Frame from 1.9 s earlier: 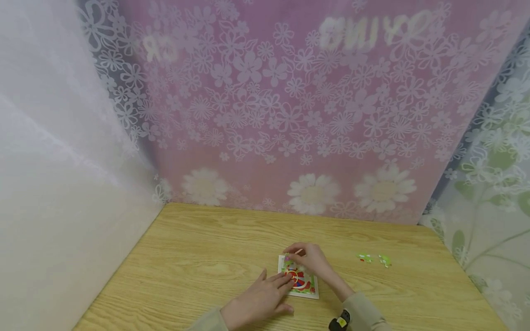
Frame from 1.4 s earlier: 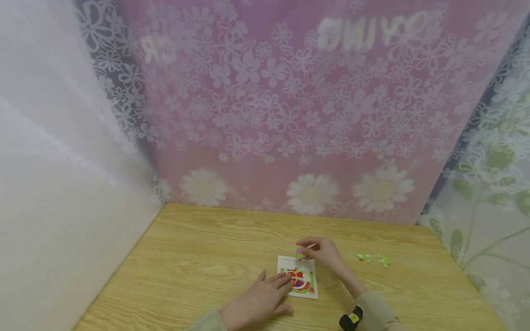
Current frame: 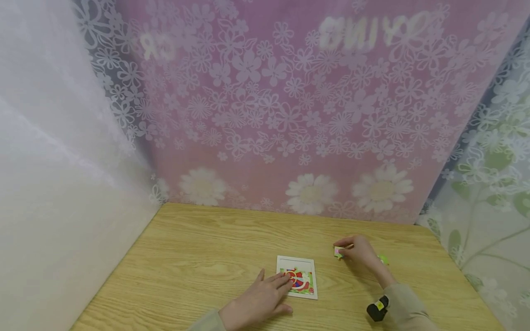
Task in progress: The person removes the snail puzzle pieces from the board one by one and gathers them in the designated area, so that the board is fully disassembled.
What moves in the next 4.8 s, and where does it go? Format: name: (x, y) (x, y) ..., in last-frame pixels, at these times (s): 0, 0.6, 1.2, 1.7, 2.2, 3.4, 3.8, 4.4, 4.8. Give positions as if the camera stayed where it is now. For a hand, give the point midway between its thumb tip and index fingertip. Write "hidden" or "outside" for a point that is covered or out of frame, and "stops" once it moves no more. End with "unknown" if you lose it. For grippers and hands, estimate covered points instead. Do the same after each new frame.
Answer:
white, green and red puzzle piece: (307, 277) (307, 277) (307, 277) (307, 277) (307, 277) (306, 275) (307, 275) (306, 273) (310, 263)
left hand: (298, 295) (298, 295) (299, 293) (303, 291) (310, 297) stops
right hand: (341, 248) (339, 246) (338, 247) (324, 255) (316, 263) (310, 275) (310, 277) (311, 270) (315, 257)

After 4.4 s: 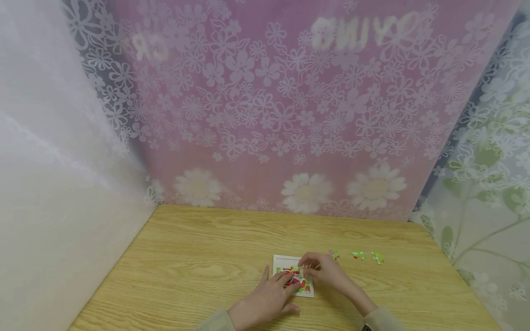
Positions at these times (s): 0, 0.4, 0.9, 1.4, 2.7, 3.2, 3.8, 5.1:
white, green and red puzzle piece: (302, 271) (306, 262) (320, 256) (346, 259) (382, 275) stops
left hand: (307, 296) (306, 296) (306, 297) (306, 297) (306, 297) (306, 297) (306, 294) (292, 291)
right hand: (307, 268) (311, 255) (326, 252) (353, 254) (387, 272) (387, 265) (362, 252) (307, 255)

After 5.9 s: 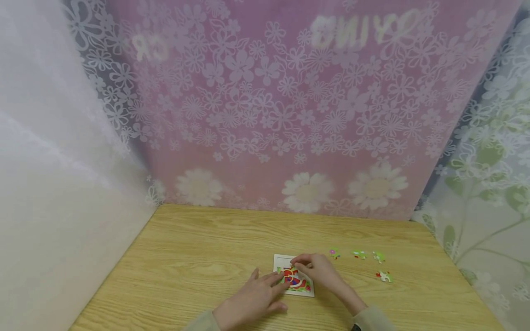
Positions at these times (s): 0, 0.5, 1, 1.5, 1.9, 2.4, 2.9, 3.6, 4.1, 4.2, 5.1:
red, yellow and purple puzzle piece: (293, 273) (292, 271) (293, 270) (298, 260) (309, 257) (329, 258) (357, 259) (362, 273) stops
right hand: (298, 264) (296, 267) (297, 266) (304, 254) (315, 250) (335, 249) (361, 250) (363, 267) (363, 257) (363, 252) (330, 245)

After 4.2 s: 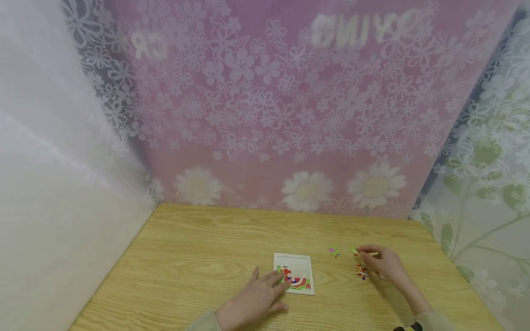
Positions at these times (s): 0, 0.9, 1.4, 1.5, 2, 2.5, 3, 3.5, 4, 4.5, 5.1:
green-edged red puzzle piece: (283, 270) (283, 270) (283, 270) (283, 270) (283, 270) (283, 270) (284, 270) (285, 270) (288, 264) (308, 255) (334, 253)
right hand: (362, 251) (330, 243) (308, 247) (305, 248) (293, 257) (290, 262) (289, 265) (287, 268) (291, 259) (311, 250) (335, 249)

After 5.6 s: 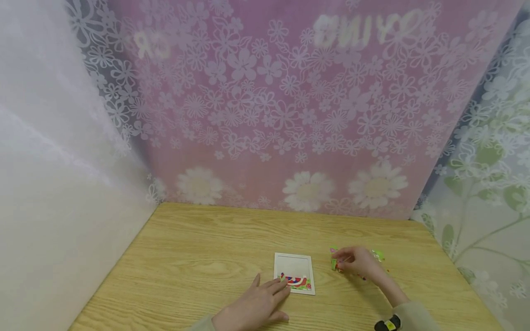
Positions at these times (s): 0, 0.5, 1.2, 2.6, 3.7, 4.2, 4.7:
red and white corner puzzle piece: (306, 284) (306, 284) (306, 284) (306, 284) (307, 276) (325, 265) (344, 262)
right hand: (340, 261) (341, 266) (332, 258) (309, 273) (311, 272) (328, 260) (349, 257)

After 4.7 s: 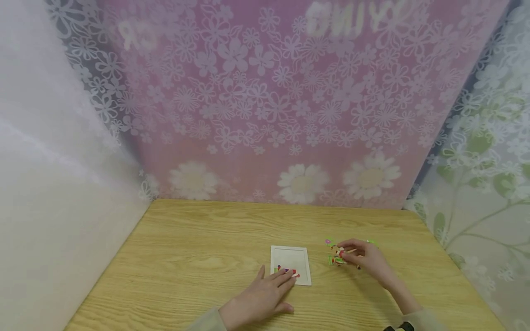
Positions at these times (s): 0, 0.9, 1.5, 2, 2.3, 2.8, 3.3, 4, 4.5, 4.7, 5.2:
red and white corner puzzle piece: (340, 254) (385, 269) (387, 280) (388, 284) stops
right hand: (344, 248) (388, 261) (388, 275) (389, 273) (384, 264) (359, 254) (332, 253) (306, 254) (299, 263) (297, 265) (295, 268)

